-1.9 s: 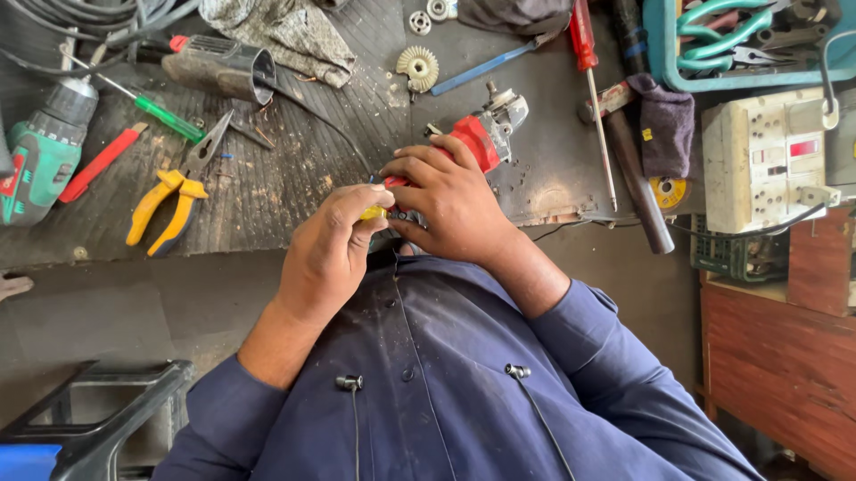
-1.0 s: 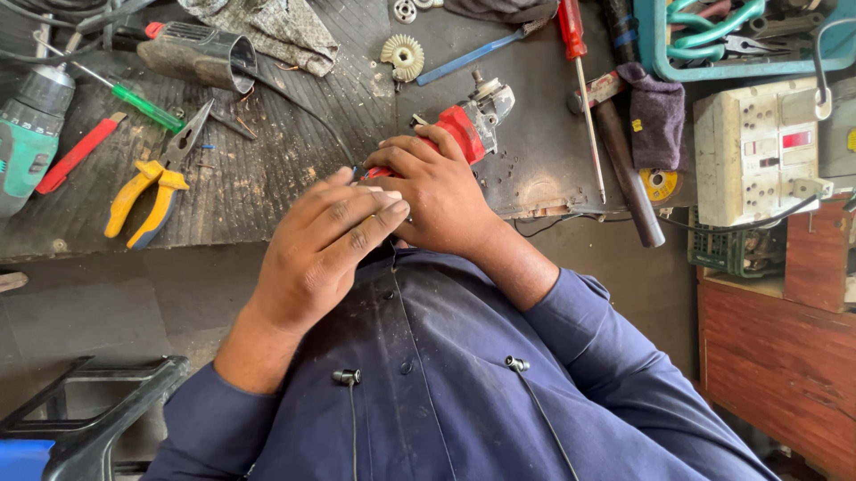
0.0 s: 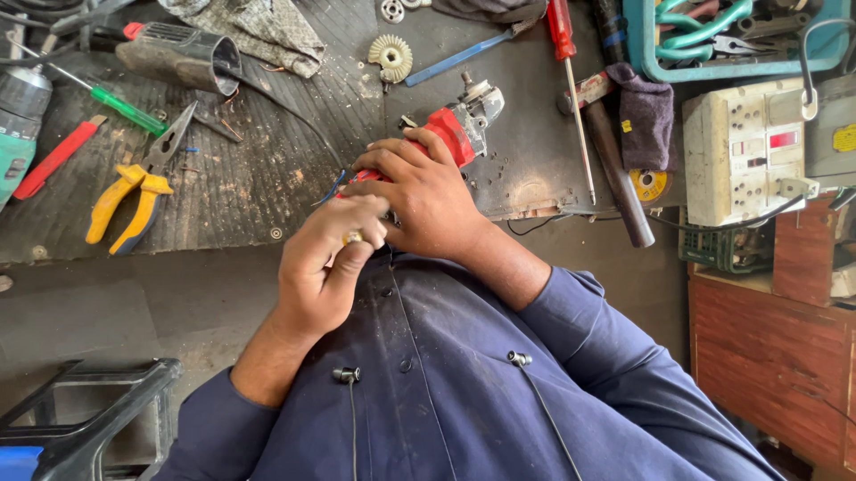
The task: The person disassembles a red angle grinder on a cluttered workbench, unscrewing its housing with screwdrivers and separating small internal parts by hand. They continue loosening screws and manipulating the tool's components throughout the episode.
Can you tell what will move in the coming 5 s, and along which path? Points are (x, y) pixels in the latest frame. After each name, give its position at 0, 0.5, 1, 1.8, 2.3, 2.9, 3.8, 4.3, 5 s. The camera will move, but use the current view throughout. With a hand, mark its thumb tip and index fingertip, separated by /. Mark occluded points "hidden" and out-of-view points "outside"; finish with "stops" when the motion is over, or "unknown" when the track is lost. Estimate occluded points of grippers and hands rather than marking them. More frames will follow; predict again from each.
red angle grinder: (441, 136) (439, 136) (434, 132) (429, 123) (419, 114) (416, 108) (414, 96) stops
left hand: (360, 231)/(368, 210) (367, 230)/(370, 203) (338, 202)/(344, 193) (367, 240)/(361, 246) (327, 197)/(335, 190) (320, 182)/(332, 177) (336, 212)/(342, 214) (306, 157)/(316, 149) (296, 153)/(301, 146)
right hand: (369, 222)/(349, 191) (371, 217)/(352, 186) (364, 205)/(352, 180) (365, 196)/(343, 170) (350, 189)/(334, 165) (344, 184)/(327, 159) (350, 173)/(335, 147) (347, 161)/(327, 136) (350, 165)/(332, 142)

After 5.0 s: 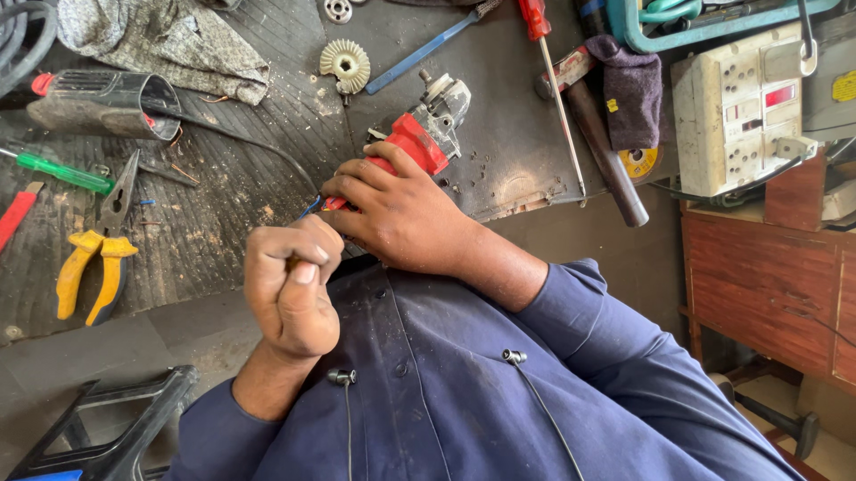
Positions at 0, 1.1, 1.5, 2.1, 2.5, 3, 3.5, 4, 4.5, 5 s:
red angle grinder: (408, 143) (410, 148) (412, 147) (366, 212) (338, 227) (244, 238) (287, 201) (315, 178) (295, 156) (311, 146)
small yellow screwdriver: hidden hidden hidden (229, 271) (194, 285) (150, 303) (174, 289) (229, 257) (188, 202) (191, 198)
left hand: (295, 252)/(299, 243) (336, 280)/(333, 290) (343, 284)/(331, 287) (272, 246)/(271, 224) (223, 269)/(225, 272) (171, 278)/(143, 282) (198, 266)/(181, 256) (219, 247)/(224, 227) (234, 194)/(221, 167) (231, 176)/(221, 164)
right hand: (350, 232)/(328, 212) (355, 239)/(326, 215) (360, 241)/(333, 216) (367, 276)/(329, 202) (378, 245)/(322, 195) (272, 280)/(235, 202) (247, 250)/(248, 243) (278, 189)/(273, 171) (235, 166)/(216, 144) (266, 148)/(259, 119)

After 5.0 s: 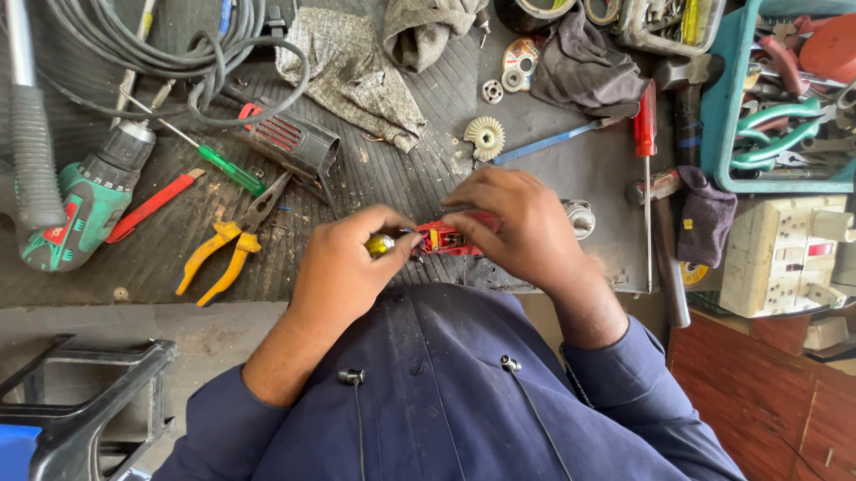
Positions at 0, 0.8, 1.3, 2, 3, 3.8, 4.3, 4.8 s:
red angle grinder: (484, 232) (480, 256) (484, 249) (499, 243) (493, 236) (494, 232) (490, 238) (494, 199)
small yellow screwdriver: (379, 244) (381, 258) (378, 254) (377, 249) (411, 234) (379, 230) (381, 255) (390, 224)
left hand: (415, 237)/(406, 224) (408, 255)/(393, 248) (413, 255)/(402, 245) (411, 243)/(403, 235) (436, 231)/(428, 225) (416, 221)/(403, 213) (420, 244)/(411, 236) (424, 214)/(409, 207)
right hand: (450, 225)/(451, 203) (468, 288)/(464, 232) (475, 280)/(460, 224) (430, 274)/(433, 257) (447, 284)/(453, 273) (433, 291)/(427, 248) (425, 278)/(441, 257) (431, 264)/(438, 178)

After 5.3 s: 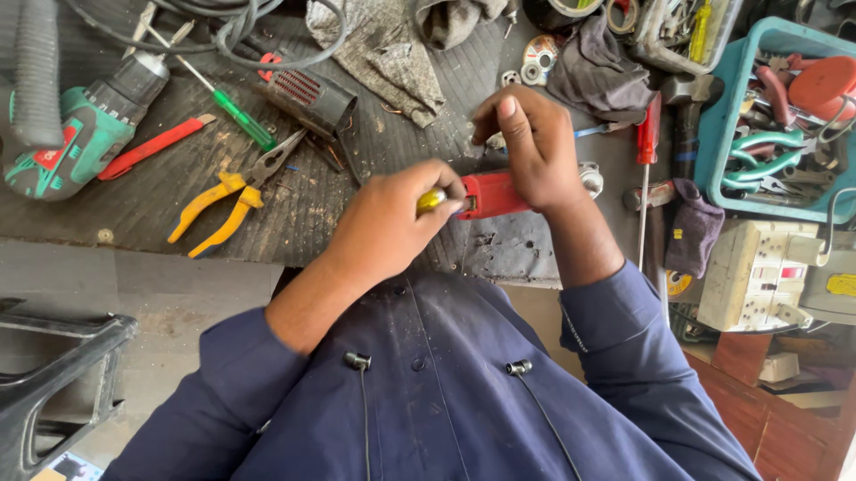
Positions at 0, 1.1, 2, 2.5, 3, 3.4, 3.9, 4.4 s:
red angle grinder: (503, 192) (489, 234) stops
small yellow screwdriver: (429, 200) (413, 274) (384, 310) stops
left hand: (455, 203)/(447, 192) (435, 283)/(434, 268) (385, 307)/(398, 301) (380, 308)/(388, 303) stops
right hand: (504, 98)/(482, 121) (474, 293)/(457, 276) (414, 310)/(412, 311) (405, 319)/(416, 311) (416, 303)/(416, 304) (408, 316)/(417, 311) (412, 309)/(415, 311) (410, 306)/(419, 304)

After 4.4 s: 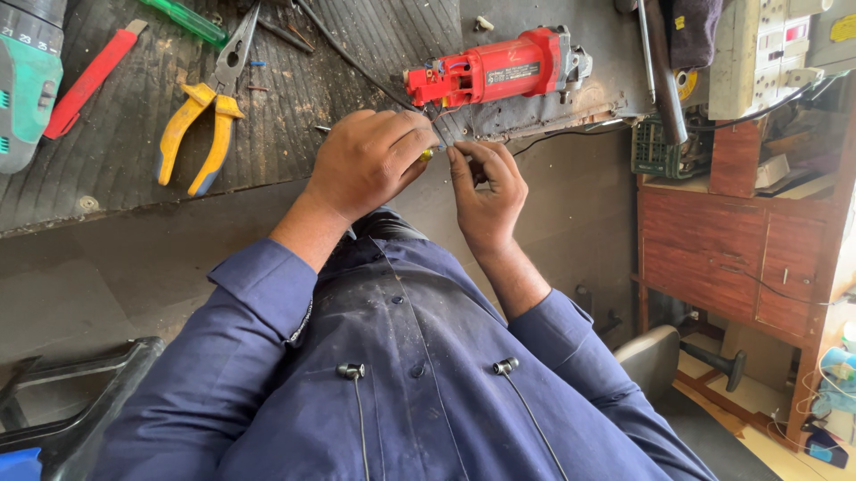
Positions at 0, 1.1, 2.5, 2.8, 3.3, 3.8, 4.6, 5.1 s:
small yellow screwdriver: (424, 156) (427, 150) (433, 142) (436, 133) (463, 112) (470, 94) (457, 101) (446, 53)
left hand: (426, 160)/(433, 142) (429, 157)/(432, 138) (438, 149)/(447, 126) (438, 131)/(445, 102) (461, 104)/(469, 68) (476, 67)/(464, 69) (454, 82)/(455, 66) (465, 50)/(453, 29)
right hand: (452, 150)/(460, 144) (446, 152)/(452, 140) (462, 138)/(467, 136) (473, 97)/(487, 75) (507, 27)/outside (480, 28)/(465, 19) (465, 31)/(464, 13) (478, 18)/outside

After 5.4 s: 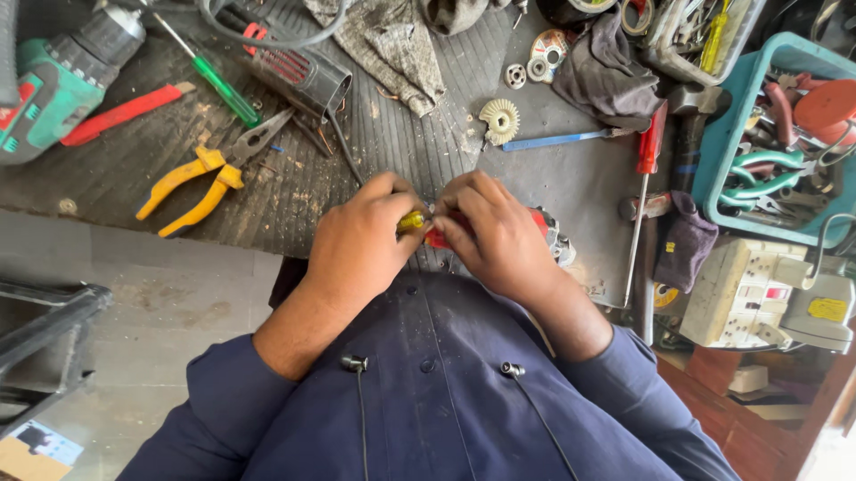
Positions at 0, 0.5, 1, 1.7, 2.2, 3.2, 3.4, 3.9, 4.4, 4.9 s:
red angle grinder: (484, 232) (478, 250) (470, 245) (468, 243) (468, 241) (466, 249) (473, 251) (461, 251) (451, 266) (451, 267)
small yellow screwdriver: (411, 222) (401, 260) (384, 252) (408, 297) (422, 266) (352, 258) (369, 195) (357, 207) (345, 198) (344, 194)
left hand: (421, 237)/(416, 215) (419, 256)/(416, 239) (409, 248)/(403, 234) (423, 301)/(414, 275) (408, 310)/(420, 273) (373, 272)/(387, 259) (388, 255)/(383, 210) (381, 248)/(376, 207) (358, 247)/(351, 206) (355, 239)/(352, 197)
right hand: (436, 224)/(444, 207) (430, 262)/(457, 224) (421, 243)/(426, 218) (429, 254)/(440, 207) (432, 254)/(444, 209) (433, 230)/(440, 209) (427, 227)/(438, 213) (408, 227)/(417, 214) (370, 249)/(385, 222) (388, 250)/(391, 221)

